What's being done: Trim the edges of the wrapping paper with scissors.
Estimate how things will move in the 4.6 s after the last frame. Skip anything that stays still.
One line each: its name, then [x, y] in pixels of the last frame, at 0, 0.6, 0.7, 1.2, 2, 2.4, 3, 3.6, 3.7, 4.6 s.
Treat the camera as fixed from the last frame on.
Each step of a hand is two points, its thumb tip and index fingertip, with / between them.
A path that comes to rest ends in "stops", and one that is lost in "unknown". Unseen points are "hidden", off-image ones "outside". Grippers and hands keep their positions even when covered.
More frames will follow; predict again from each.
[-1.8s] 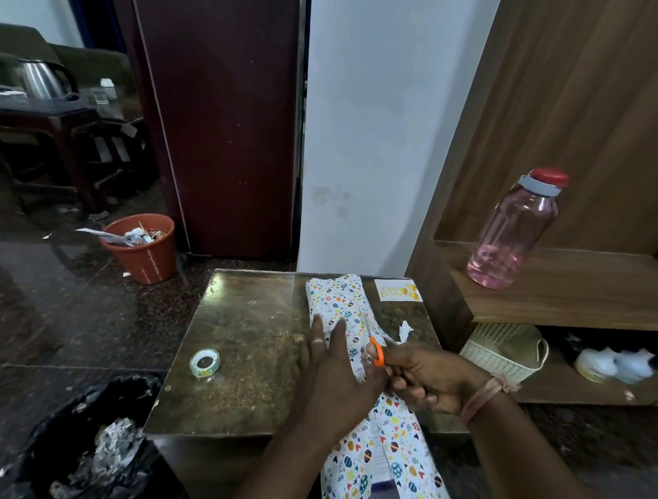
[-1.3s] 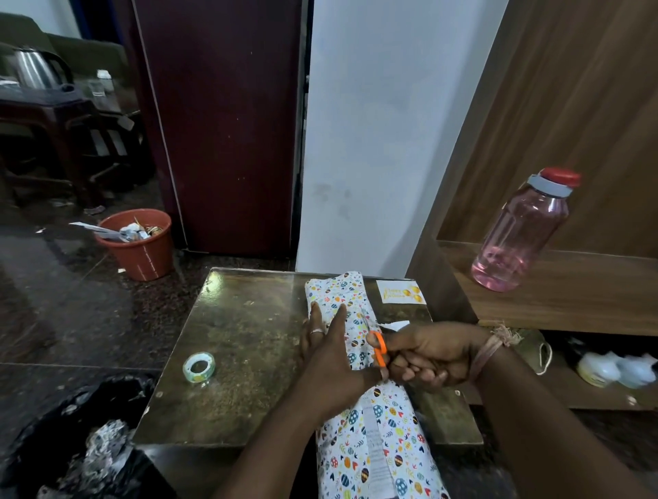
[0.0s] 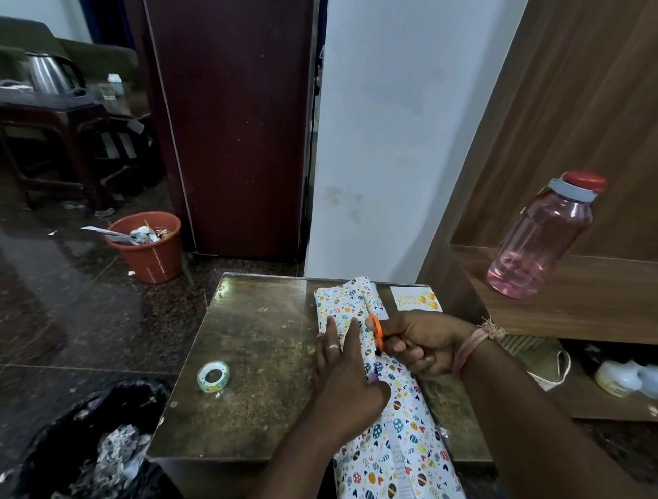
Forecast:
orange-handled scissors: [376, 328] [371, 312] [371, 311] [367, 305] [405, 294] [398, 294] [445, 323] [422, 351] [431, 345] [431, 330]
box in patterned wrapping paper: [391, 396] [393, 389] [393, 389] [390, 385] [386, 379] [385, 385] [383, 403] stops
crumpled wrapping paper scrap: hidden hidden hidden hidden [401, 318] [390, 311] [406, 353] [391, 368] [397, 358] hidden
left hand: [378, 389]/[355, 316] [378, 394]/[359, 316] [377, 392]/[359, 317] [376, 395]/[358, 317] [380, 388]/[354, 319] [384, 343]/[356, 307] [373, 347]/[409, 322] [382, 349]/[383, 323] [379, 341]/[396, 319] [364, 333]/[377, 339]
right hand: [369, 322]/[397, 345] [359, 307]/[382, 327] [358, 305]/[381, 323] [355, 297]/[380, 315] [396, 296]/[398, 311] [396, 313]/[396, 322] [439, 348]/[415, 349] [411, 369]/[399, 363] [424, 361]/[408, 351] [422, 355]/[407, 342]

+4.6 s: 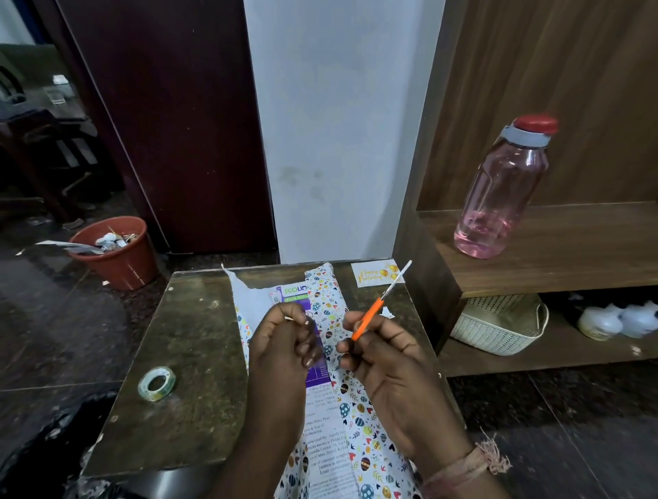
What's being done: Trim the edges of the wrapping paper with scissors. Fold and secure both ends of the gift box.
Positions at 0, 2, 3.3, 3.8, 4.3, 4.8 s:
orange-handled scissors: [376, 307] [404, 369] [410, 375] stops
box in patterned wrapping paper: [327, 379] [327, 379] [327, 379] [316, 382] [298, 369] [312, 372]
crumpled wrapping paper scrap: hidden [317, 336] [389, 309] [376, 310] stops
left hand: [298, 320]/[308, 325] [307, 317]/[329, 312] [274, 323]/[241, 313] [309, 323]/[290, 339] [262, 327]/[282, 312] [296, 330]/[290, 302]
right hand: [358, 336]/[344, 323] [409, 355]/[415, 368] [399, 322]/[402, 292] [339, 336]/[350, 350] [328, 337]/[320, 314] [321, 344]/[321, 303]

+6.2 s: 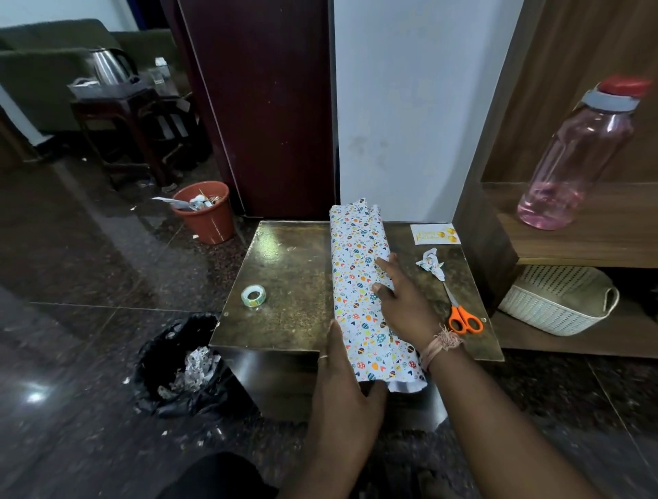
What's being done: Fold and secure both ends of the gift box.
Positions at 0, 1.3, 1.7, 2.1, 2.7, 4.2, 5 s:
small roll of clear tape: [253, 296] [253, 296] [253, 296] [253, 296] [253, 296] [262, 285] [349, 266]
left hand: [385, 380]/[341, 319] [351, 388]/[345, 320] [357, 324]/[359, 275] [362, 294]/[353, 264] [364, 294]/[371, 266] [262, 289]/[260, 262] [359, 271]/[352, 242]
right hand: [378, 285]/[377, 258] [354, 292]/[375, 257] [364, 288]/[393, 254] [372, 288]/[380, 254] [375, 287]/[374, 253] [379, 264]/[373, 256] [367, 265]/[361, 261]

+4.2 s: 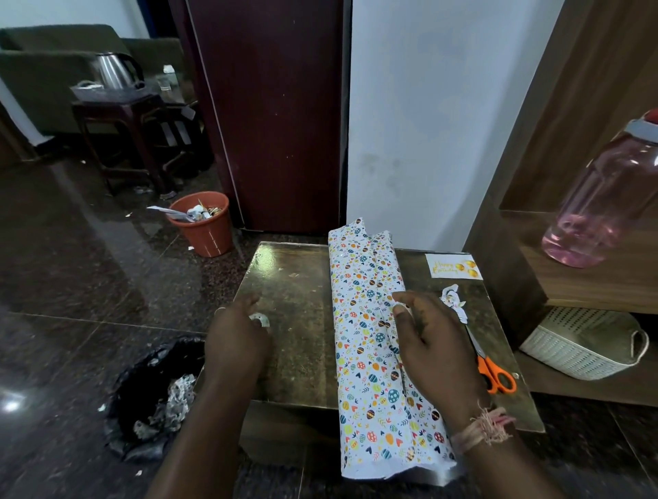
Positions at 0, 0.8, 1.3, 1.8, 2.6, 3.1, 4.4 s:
small roll of clear tape: [259, 321] [364, 308] [371, 316] [367, 320] [370, 348] [360, 332] [359, 303]
left hand: [259, 326]/[258, 293] [374, 315]/[368, 280] [387, 329]/[384, 297] [380, 342]/[385, 299] [382, 334]/[392, 320] [363, 299]/[390, 325] [349, 281]/[369, 284]
right hand: [399, 307]/[391, 296] [385, 308]/[379, 304] [391, 303]/[385, 308] [400, 301]/[398, 303] [387, 307]/[384, 303] [392, 308]/[396, 299] [353, 316]/[361, 303]

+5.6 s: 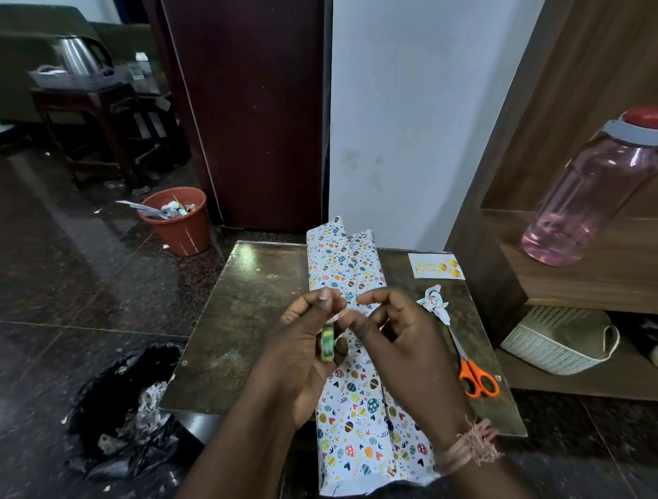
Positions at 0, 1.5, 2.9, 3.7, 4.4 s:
orange-handled scissors: [471, 369] [471, 369] [471, 369] [469, 367] [386, 347]
small roll of clear tape: [327, 343] [342, 328] [339, 342] [324, 332] [319, 323]
left hand: [333, 293]/[341, 294] [368, 332]/[371, 290] [367, 325]/[383, 302] [340, 310]/[361, 297] [336, 296]/[359, 286]
right hand: [344, 314]/[359, 304] [367, 311]/[363, 315] [378, 296]/[377, 291] [474, 367]/[491, 369] [388, 363]/[380, 378]

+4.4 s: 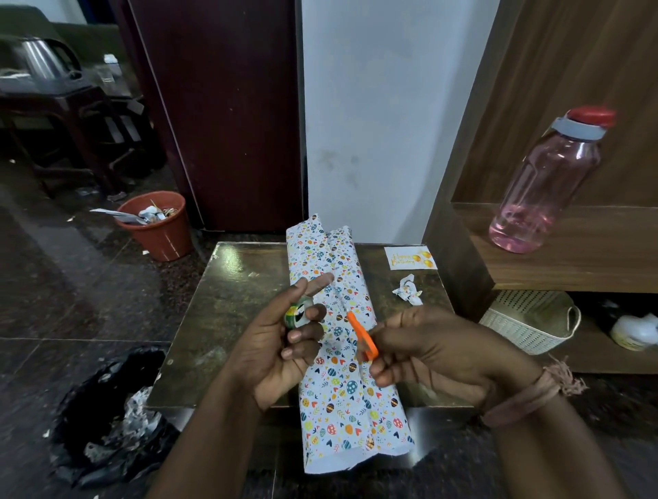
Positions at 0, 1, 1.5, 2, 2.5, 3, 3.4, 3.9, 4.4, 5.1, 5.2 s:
orange-handled scissors: [357, 327] [342, 333] [371, 321] [404, 329] hidden hidden hidden hidden hidden hidden hidden
small roll of clear tape: [298, 313] [304, 321] [295, 319] [314, 319] [327, 317] [327, 318] [321, 309] [279, 302] [243, 328] [234, 329] [234, 329]
left hand: [313, 286]/[336, 278] [324, 299]/[353, 295] [314, 298]/[341, 284] [326, 300]/[337, 278] [340, 321]/[344, 276] [345, 328]/[347, 291] [341, 318]/[339, 280] [304, 297]/[287, 266] [262, 339]/[242, 296] [312, 319]/[332, 303] [316, 318]/[335, 301]
right hand: [363, 345]/[357, 360] [351, 350]/[344, 370] [379, 346]/[372, 356] [410, 334]/[422, 353] [356, 293]/[347, 304] [343, 307]/[339, 314] [340, 302]/[334, 316] [355, 290]/[353, 279] [349, 301]/[344, 301] [339, 304]/[337, 293] [338, 303]/[336, 295]

